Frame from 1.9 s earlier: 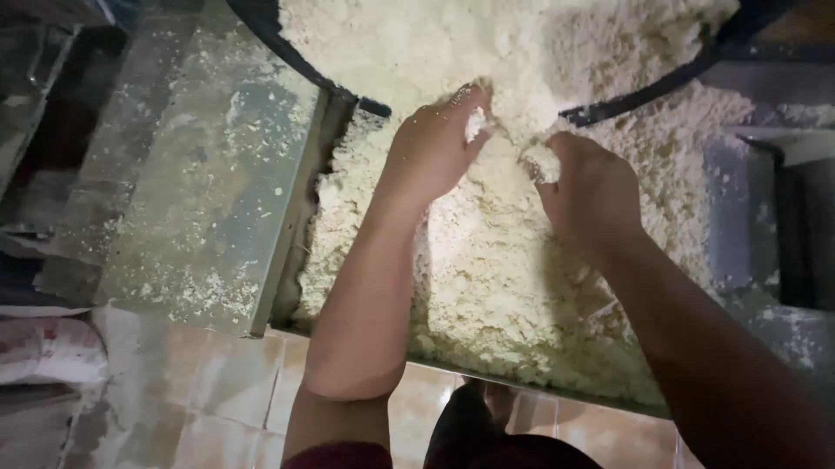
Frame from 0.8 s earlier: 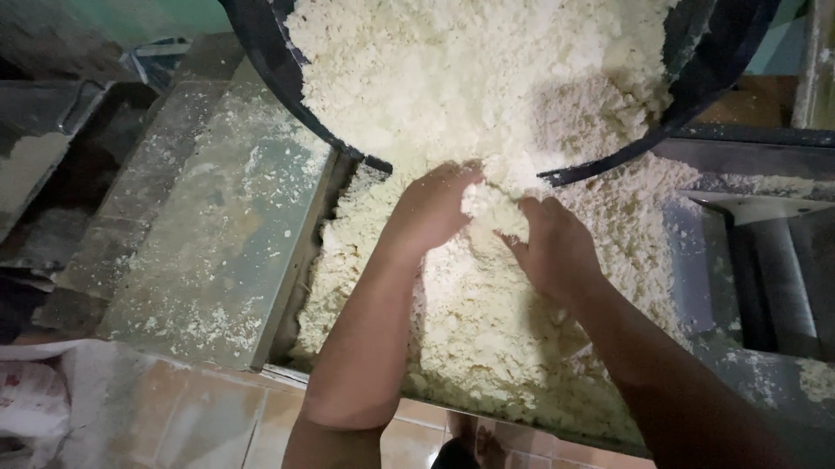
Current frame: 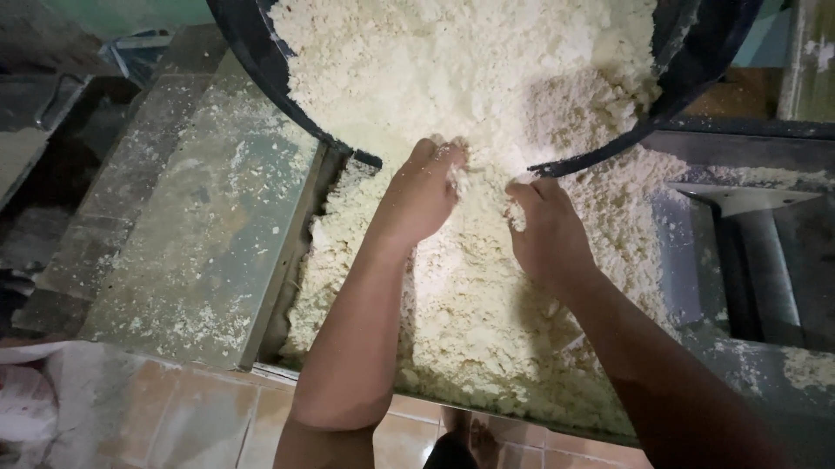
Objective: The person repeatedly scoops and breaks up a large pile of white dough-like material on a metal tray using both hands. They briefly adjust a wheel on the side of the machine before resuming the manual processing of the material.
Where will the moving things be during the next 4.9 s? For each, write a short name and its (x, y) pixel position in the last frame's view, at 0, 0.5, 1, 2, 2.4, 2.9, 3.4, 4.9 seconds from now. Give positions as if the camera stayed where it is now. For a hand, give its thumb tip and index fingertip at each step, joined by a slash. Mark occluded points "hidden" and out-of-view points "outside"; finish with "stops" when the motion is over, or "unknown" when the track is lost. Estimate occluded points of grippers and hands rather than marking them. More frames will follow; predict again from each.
left hand: (449, 190)/(465, 171) (470, 227)/(478, 164) (462, 184)/(461, 148) (496, 217)/(481, 160) (455, 198)/(465, 167) (464, 161)/(454, 159) (488, 212)/(485, 150) (519, 224)/(495, 156)
right hand: (514, 223)/(510, 192) (486, 239)/(508, 200) (506, 226)/(519, 200) (475, 239)/(504, 184) (502, 238)/(515, 209) (508, 206)/(529, 220) (501, 230)/(510, 199) (605, 229)/(613, 187)

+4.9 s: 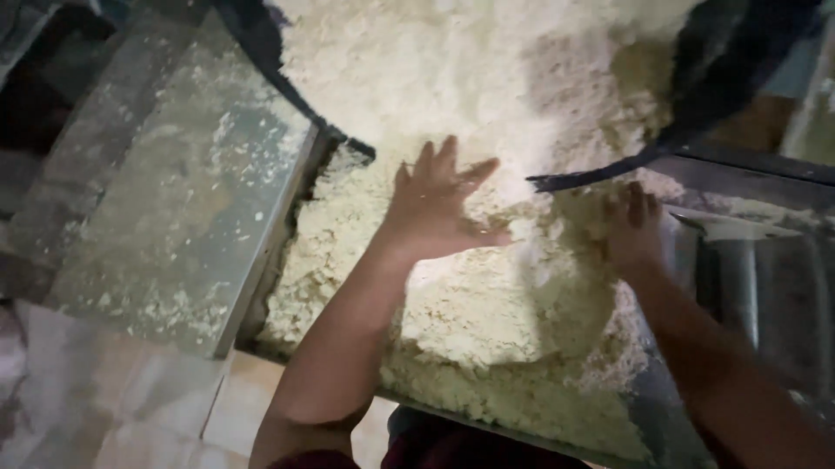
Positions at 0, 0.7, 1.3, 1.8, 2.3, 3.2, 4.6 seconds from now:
pile of crumbly white dough: (472, 261) (477, 272) (448, 263) (460, 256) (461, 248) (460, 266) (478, 251)
left hand: (512, 244)/(495, 165) (495, 233)/(506, 197) (418, 163)/(416, 143) (468, 218)/(479, 166) (448, 196)/(458, 155) (490, 244)/(482, 170) (463, 191)/(457, 174)
right hand: (593, 240)/(607, 200) (507, 214)/(520, 191) (444, 158)/(456, 161) (439, 283)/(464, 201) (473, 263)/(489, 208) (474, 262)/(513, 198) (545, 233)/(534, 208)

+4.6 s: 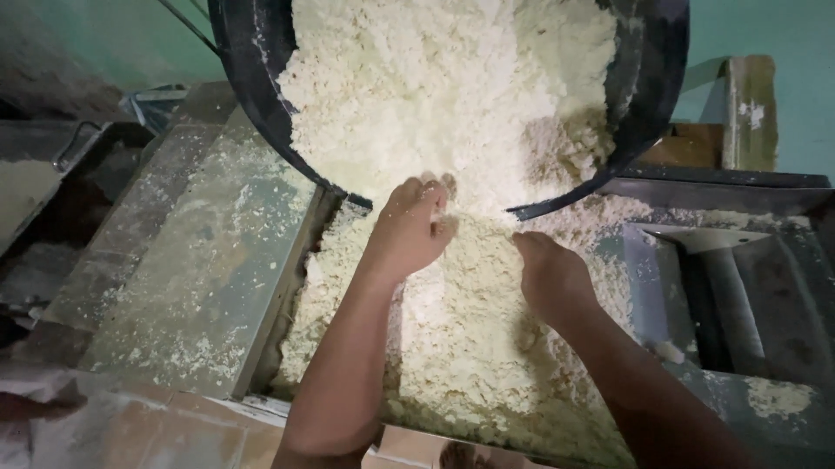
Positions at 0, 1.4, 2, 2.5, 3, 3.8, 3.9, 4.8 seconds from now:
pile of crumbly white dough: (470, 280) (460, 254) (452, 252) (438, 264) (434, 272) (433, 280) (434, 279) (540, 277)
right hand: (530, 261)/(517, 240) (495, 271)/(505, 236) (497, 275)/(506, 236) (504, 272)/(505, 234) (545, 237)/(558, 214) (559, 231)/(567, 218) (563, 231)/(577, 216) (619, 223)/(660, 219)

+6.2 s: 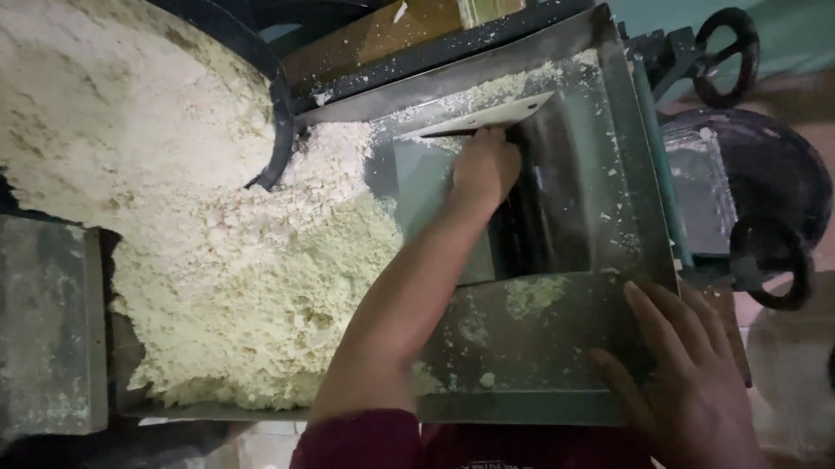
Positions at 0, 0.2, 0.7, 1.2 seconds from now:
left hand: (498, 160)/(497, 161) (495, 172)/(493, 169) (414, 191)/(420, 185) (133, 277)/(110, 269)
right hand: (594, 355)/(628, 288) (587, 364)/(623, 293) (590, 368)/(618, 299) (584, 380)/(613, 307)

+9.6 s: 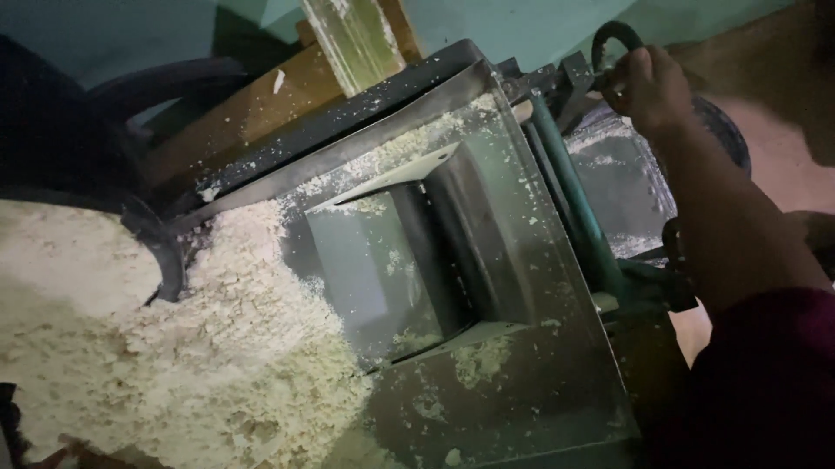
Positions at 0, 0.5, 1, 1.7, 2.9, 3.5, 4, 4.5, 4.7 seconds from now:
pile of crumbly white dough: (170, 352) (170, 352) (211, 359) (166, 410) (75, 432) (107, 421) (97, 415) outside outside
black machine handwheel: (621, 65) (645, 94) hidden hidden hidden hidden hidden hidden hidden
right hand: (638, 50)/(617, 71) (667, 90)/(666, 93) (489, 237)/(498, 199) (226, 390)/(229, 297) (198, 330)/(175, 298) (205, 333)/(179, 300) (201, 335)/(173, 302) (199, 337)/(171, 306) (204, 335)/(168, 308)

